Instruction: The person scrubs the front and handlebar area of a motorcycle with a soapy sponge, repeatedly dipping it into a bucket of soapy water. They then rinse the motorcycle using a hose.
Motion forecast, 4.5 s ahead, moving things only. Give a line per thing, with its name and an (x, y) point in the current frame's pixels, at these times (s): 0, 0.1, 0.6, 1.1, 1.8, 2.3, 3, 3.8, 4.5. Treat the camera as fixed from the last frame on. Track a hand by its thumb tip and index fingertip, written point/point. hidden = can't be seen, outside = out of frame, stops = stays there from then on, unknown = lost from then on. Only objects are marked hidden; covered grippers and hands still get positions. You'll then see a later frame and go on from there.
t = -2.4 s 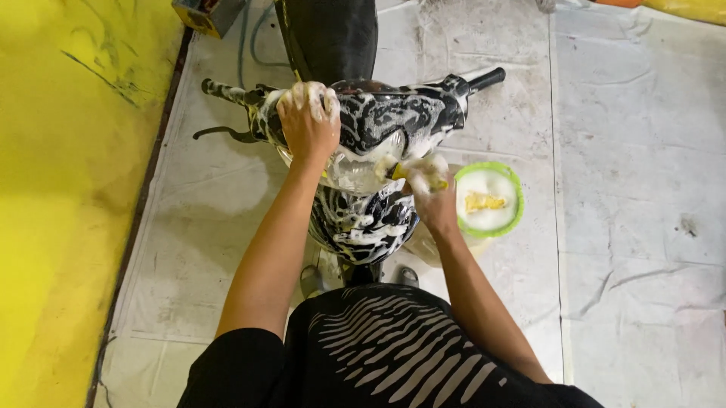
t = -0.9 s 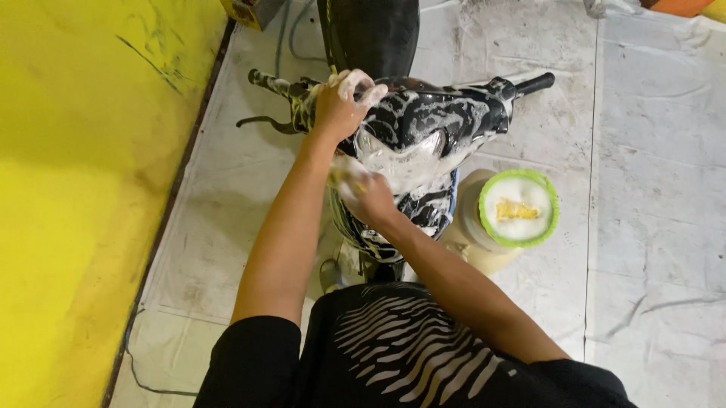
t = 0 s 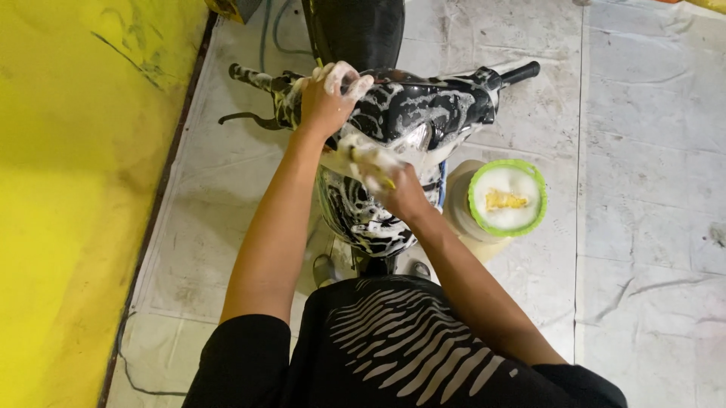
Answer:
small yellow-handled brush: (370, 165) (370, 171) (426, 172) (426, 190) (429, 187) (432, 189) (491, 180) hidden hidden
yellow sponge: (506, 201) (506, 201) (506, 201) (506, 201) (506, 201) (506, 201) (506, 201) (496, 173) (538, 159)
left hand: (368, 78)/(355, 85) (368, 79)/(355, 85) (368, 76)/(354, 85) (358, 78)/(352, 82) (357, 82)/(351, 80) (358, 90)/(348, 70) (414, 201)/(413, 173) (423, 176)/(425, 175) (423, 205)/(427, 187)
right hand: (375, 162)/(366, 156) (372, 174)/(366, 166) (427, 166)/(427, 158) (424, 189)/(423, 185) (431, 182)/(422, 184) (436, 181)/(432, 180) (491, 184)/(497, 183) (485, 208)/(496, 207) (525, 180)/(540, 186)

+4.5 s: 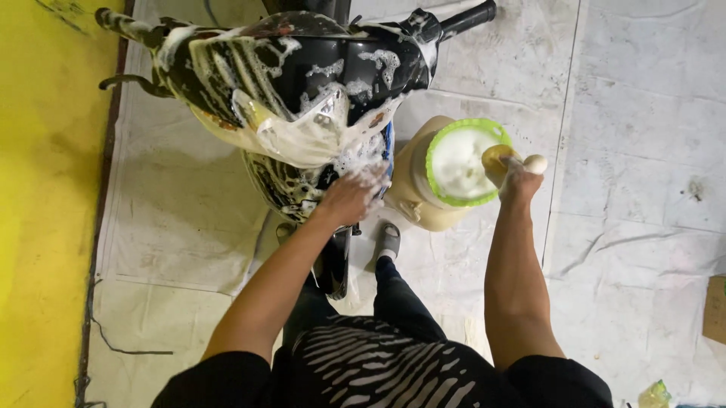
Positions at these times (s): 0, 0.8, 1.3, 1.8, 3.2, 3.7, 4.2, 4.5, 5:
yellow sponge: (507, 163) (528, 176) (544, 164) (374, 159) (393, 162) (415, 159) (404, 164) (389, 183) (296, 204)
left hand: (380, 200)/(387, 176) (337, 182)/(299, 165) (339, 187)/(309, 166) (304, 186)/(277, 162) (339, 189)/(316, 164) (343, 197)/(311, 172) (339, 196)/(309, 173) (326, 205)/(278, 173) (265, 170)/(255, 175)
right hand: (507, 155)/(524, 160) (517, 157)/(535, 165) (535, 152)/(542, 147) (363, 186)/(368, 167) (378, 166)/(385, 150) (409, 153)/(417, 144) (389, 154)/(398, 156) (381, 182)/(392, 162) (294, 219)/(299, 215)

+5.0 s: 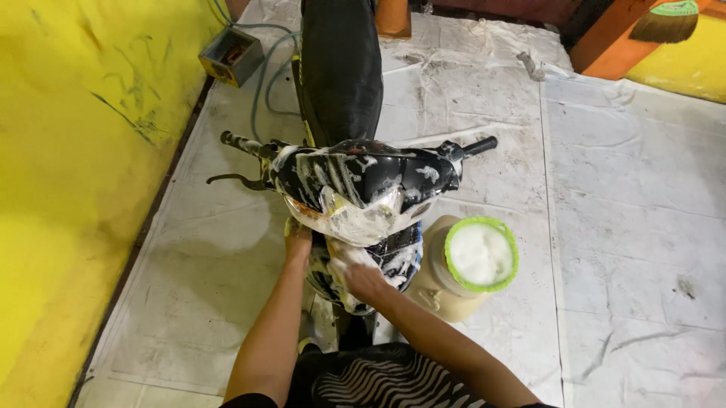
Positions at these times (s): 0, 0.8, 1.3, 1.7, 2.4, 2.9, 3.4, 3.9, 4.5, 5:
yellow sponge: (344, 254) (356, 254) (356, 255) (356, 255) (325, 251) (326, 230) (345, 292) (394, 298) (373, 271) (375, 270)
left hand: (319, 227)/(303, 237) (324, 230)/(323, 229) (331, 223)/(332, 222) (348, 235)/(339, 241) (321, 252)/(320, 261) (309, 233)/(309, 227) (342, 294)/(339, 292) (376, 306)/(372, 302) (356, 272)/(355, 276) (347, 279)/(347, 282)
right hand: (335, 273)/(339, 271) (352, 263)/(355, 260) (346, 259)/(346, 257) (351, 262)/(352, 256) (326, 280)/(335, 276) (333, 245)/(330, 245) (335, 303)/(334, 300) (390, 310)/(385, 301) (368, 282)/(371, 278) (353, 279)/(355, 278)

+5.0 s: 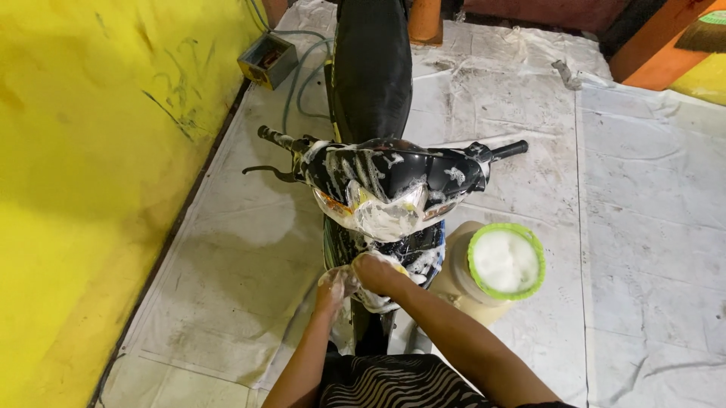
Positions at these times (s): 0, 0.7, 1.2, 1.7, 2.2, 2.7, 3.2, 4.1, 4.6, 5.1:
yellow sponge: (382, 265) (423, 256) (417, 285) (440, 247) (381, 181) (389, 180) (414, 180) (366, 169) (304, 174) (418, 200)
left hand: (352, 268)/(353, 272) (385, 283)/(384, 274) (370, 279)/(372, 276) (350, 267)/(349, 266) (366, 158)/(362, 153) (343, 162)/(339, 159) (345, 176)/(337, 161) (357, 189)/(352, 178) (380, 230)/(375, 207) (338, 213)/(332, 191)
right hand: (360, 272)/(363, 272) (414, 251)/(421, 245) (415, 276)/(410, 271) (461, 249)/(457, 237) (374, 220)/(368, 208) (381, 162)/(395, 159) (409, 174)/(415, 169) (369, 165)/(359, 163) (303, 189)/(305, 178) (404, 209)/(408, 194)

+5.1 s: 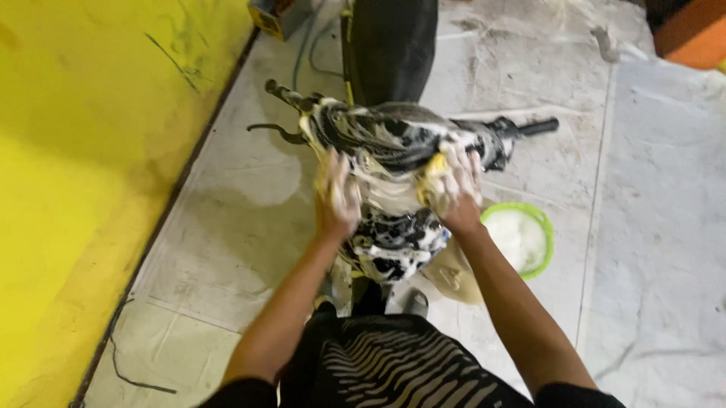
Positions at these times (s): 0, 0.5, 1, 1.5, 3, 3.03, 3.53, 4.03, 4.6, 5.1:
yellow sponge: (440, 177) (495, 130) (474, 138) (364, 138) (411, 232) (407, 232) (405, 232) (454, 209) (455, 200) (465, 172)
left hand: (353, 183)/(349, 159) (322, 115)/(318, 115) (328, 114)/(317, 119) (321, 123)/(314, 125) (355, 193)/(353, 190) (361, 196)/(359, 195) (377, 204)/(374, 208) (401, 204)/(392, 193) (403, 189)/(386, 188) (303, 169)/(304, 154)
right hand: (424, 185)/(431, 170) (493, 126)/(496, 118) (469, 135)/(492, 124) (349, 162)/(352, 141) (416, 223)/(413, 211) (413, 222)/(409, 211) (402, 228)/(399, 221) (463, 199)/(461, 193) (459, 186)/(461, 176) (467, 179)/(464, 163)

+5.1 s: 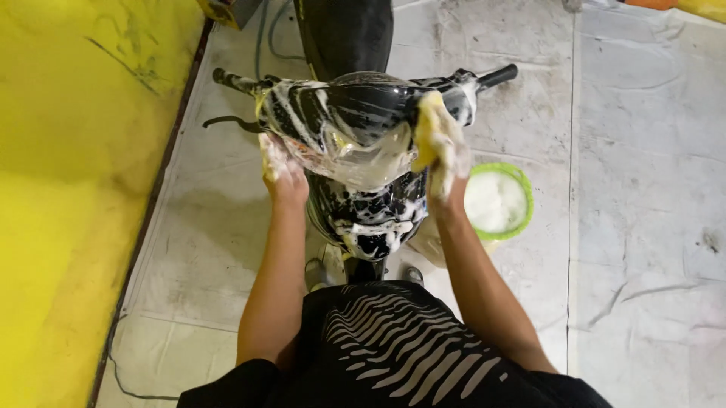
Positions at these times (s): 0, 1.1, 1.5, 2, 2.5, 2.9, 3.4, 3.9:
yellow sponge: (431, 131) (370, 200) (367, 184) (409, 170) (414, 171) (418, 172) (352, 192) (291, 159)
left hand: (270, 152)/(269, 136) (337, 184)/(343, 184) (344, 182)/(333, 163) (359, 194)/(352, 177) (359, 204)/(350, 179) (359, 218)/(343, 185) (343, 213)/(330, 199) (296, 161)/(298, 173)
right hand: (433, 139)/(429, 122) (367, 211)/(351, 195) (364, 187)/(370, 182) (388, 175)/(392, 174) (413, 146)/(409, 147) (410, 176)/(412, 189) (351, 193)/(351, 191) (290, 172)/(285, 164)

